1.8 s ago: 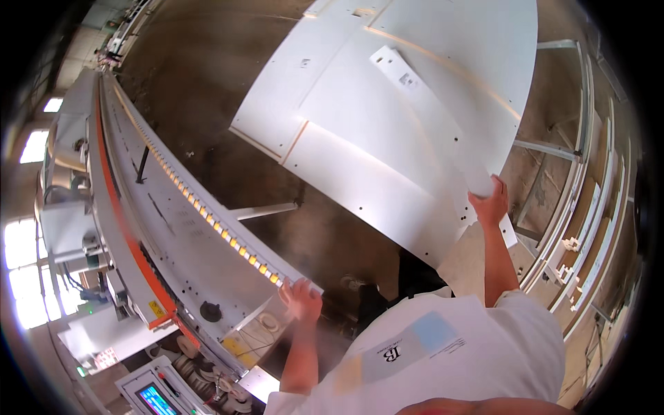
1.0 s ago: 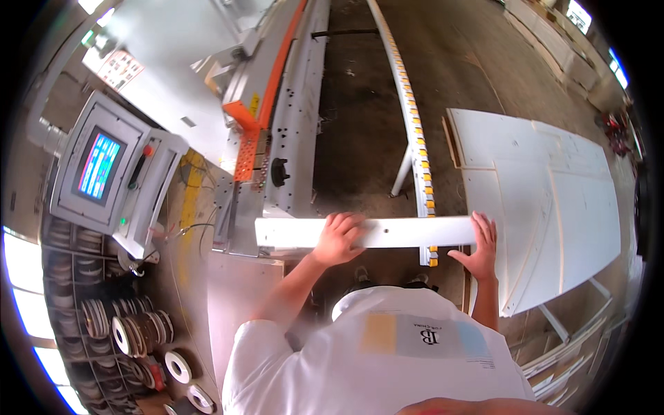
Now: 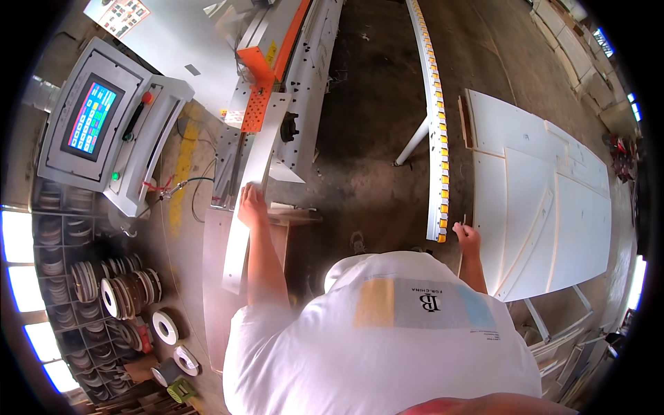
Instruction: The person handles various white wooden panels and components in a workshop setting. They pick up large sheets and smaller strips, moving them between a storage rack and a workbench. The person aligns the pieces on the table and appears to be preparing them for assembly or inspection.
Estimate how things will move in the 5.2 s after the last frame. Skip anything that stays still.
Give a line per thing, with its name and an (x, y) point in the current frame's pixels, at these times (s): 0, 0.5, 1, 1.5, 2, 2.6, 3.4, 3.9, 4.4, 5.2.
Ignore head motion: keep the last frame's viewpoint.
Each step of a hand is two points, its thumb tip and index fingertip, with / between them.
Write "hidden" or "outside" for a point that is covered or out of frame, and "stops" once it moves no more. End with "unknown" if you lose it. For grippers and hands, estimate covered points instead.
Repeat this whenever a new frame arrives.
narrow white drilled strip: (254, 182) (244, 185) (243, 160) hidden hidden hidden hidden hidden hidden hidden
narrow white drilled strip: (529, 241) (529, 241) (529, 241) (529, 241) (532, 244) (538, 245) (466, 197) (416, 225) (313, 191) (246, 184)
left hand: (259, 193)/(254, 187) (251, 185)/(245, 180) (258, 150)/(252, 144) (411, 233)/(413, 229) (420, 232)/(415, 230) (419, 231)/(413, 228) (414, 184)/(436, 176) (364, 232)/(375, 224) (292, 235)/(282, 223) (254, 190)/(252, 185)
right hand: (456, 225)/(457, 229) (458, 240)/(458, 246) (460, 246)/(461, 253) (469, 275)/(468, 279) (493, 281)/(501, 289) (501, 276)/(509, 282) (515, 248)/(527, 232) (410, 232)/(413, 207) (479, 184)/(480, 179) (425, 214)/(429, 214)

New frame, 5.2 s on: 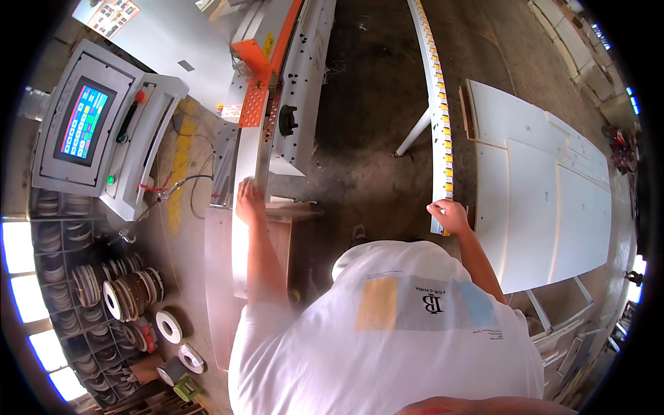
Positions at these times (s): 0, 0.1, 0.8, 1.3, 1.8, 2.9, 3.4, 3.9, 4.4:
narrow white drilled strip: (246, 182) (242, 177) (245, 148) (247, 152) (257, 120) hidden hidden hidden hidden
large white square panel: (581, 218) (581, 218) (581, 218) (581, 218) (581, 218) (581, 218) (581, 218) (578, 239) (580, 237)
left hand: (254, 187)/(252, 181) (249, 185)/(246, 180) (253, 166)/(248, 157) (247, 188)/(241, 180) (322, 162)/(318, 154) (451, 253)/(451, 249) (497, 254)/(498, 246) (491, 263)/(495, 244) (489, 263)/(492, 246)
right hand: (430, 208)/(433, 208) (434, 212)/(437, 211) (450, 221)/(452, 221) (450, 265)/(452, 265) (443, 287)/(443, 292) (464, 305)/(459, 306) (513, 297)/(506, 301) (542, 272)/(536, 283) (541, 282)/(535, 288)

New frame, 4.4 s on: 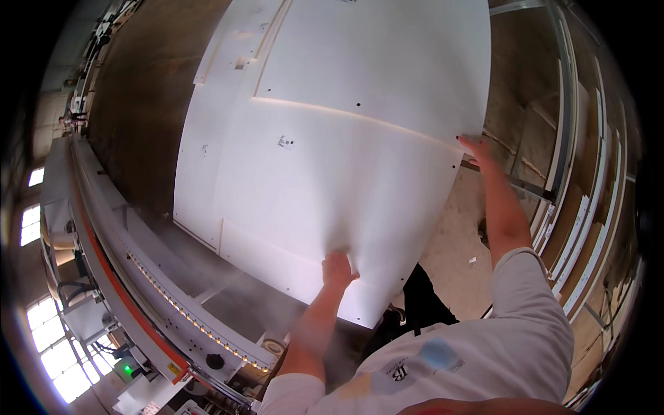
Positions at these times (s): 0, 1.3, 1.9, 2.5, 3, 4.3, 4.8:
large white square panel: (379, 52) (313, 232) (308, 288) (262, 359) (255, 369) (239, 377) (217, 387)
left hand: (357, 277)/(341, 260) (295, 296)/(306, 294) (270, 347)/(272, 342) (277, 399)/(284, 396) (290, 410)/(298, 408) (278, 403)/(267, 402) (251, 391)/(245, 389)
right hand: (461, 138)/(471, 139) (340, 321)/(348, 314) (474, 226)/(484, 233) (413, 261)/(420, 262) (353, 303)/(365, 293) (305, 358)/(318, 346) (265, 344)/(279, 333)

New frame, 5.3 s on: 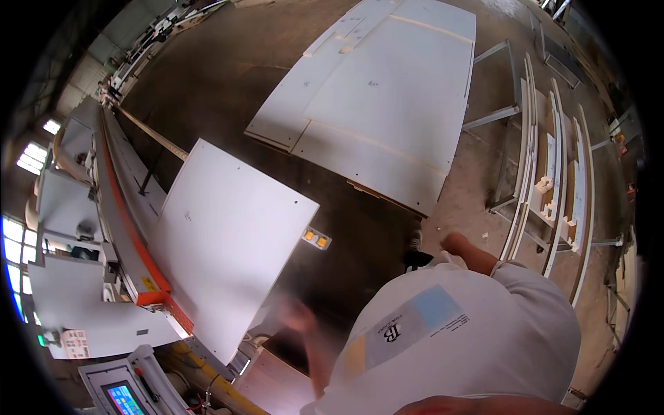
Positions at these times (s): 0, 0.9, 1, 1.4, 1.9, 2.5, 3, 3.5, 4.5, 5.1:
large white square panel: (392, 99) (387, 105) (390, 106) (390, 107) (390, 110) (395, 110) (412, 115) (407, 111) (369, 64) (308, 116)
left hand: (295, 301)/(286, 296) (377, 272)/(373, 271) (379, 278)/(375, 277) (377, 275)/(374, 274) (381, 284)/(378, 286) (383, 262)/(380, 264) (394, 195)/(383, 178) (389, 173)/(385, 153) (405, 147)/(389, 140) (310, 167)/(303, 157)
right hand: (445, 249)/(448, 249) (428, 182)/(438, 180) (428, 185)/(440, 180) (434, 186)/(441, 181) (435, 176)/(438, 181) (438, 185)/(441, 191) (457, 202)/(460, 209) (473, 179)/(474, 186) (450, 72)/(421, 44) (418, 165)/(428, 167)

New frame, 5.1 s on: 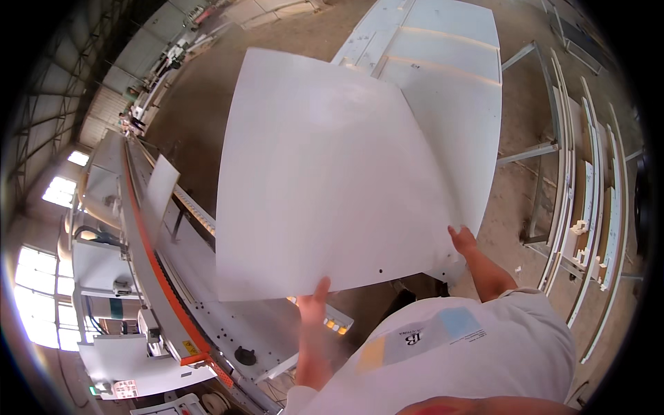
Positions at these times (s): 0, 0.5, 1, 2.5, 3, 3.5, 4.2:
large white square panel: (327, 182) (344, 213) (363, 237) (320, 349) (306, 385) outside (285, 410)
left hand: (325, 277)/(318, 265) (351, 296)/(351, 289) (331, 301)/(336, 297) outside outside outside outside
right hand: (448, 229)/(460, 226) (495, 193)/(511, 199) (489, 222)/(489, 228) (453, 245)/(444, 248) (466, 267)/(458, 267) (456, 324)/(444, 324) (454, 309)/(450, 301)

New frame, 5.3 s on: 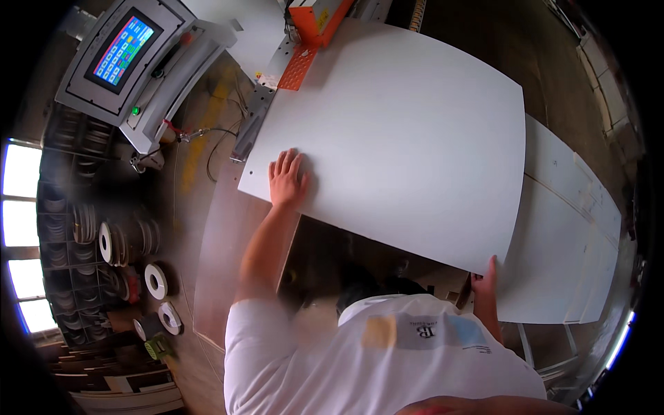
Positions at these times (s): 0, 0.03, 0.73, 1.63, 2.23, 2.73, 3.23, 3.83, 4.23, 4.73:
large white square panel: (399, 140) (399, 137) (451, 9) stops
air blow gun with hose: (187, 136) (187, 136) (185, 140) (366, 291) (470, 278) (459, 298) (365, 261) (171, 158) (173, 127) hidden
left hand: (306, 174)/(300, 155) (308, 171)/(301, 152) (198, 139)/(193, 141) (355, 284)/(352, 268) (457, 269)/(452, 261) (442, 288)/(439, 279) (348, 250)/(344, 237) (187, 152)/(183, 155) (183, 129)/(185, 128) (483, 130)/(486, 125)
right hand: (496, 256)/(486, 257) (497, 253)/(488, 254) (471, 255)/(466, 259) (474, 303)/(471, 298) (409, 360)/(404, 357) (455, 346)/(453, 342) (499, 268)/(495, 261) (460, 262)/(459, 268) (494, 242)/(486, 238) (593, 203)/(564, 160)

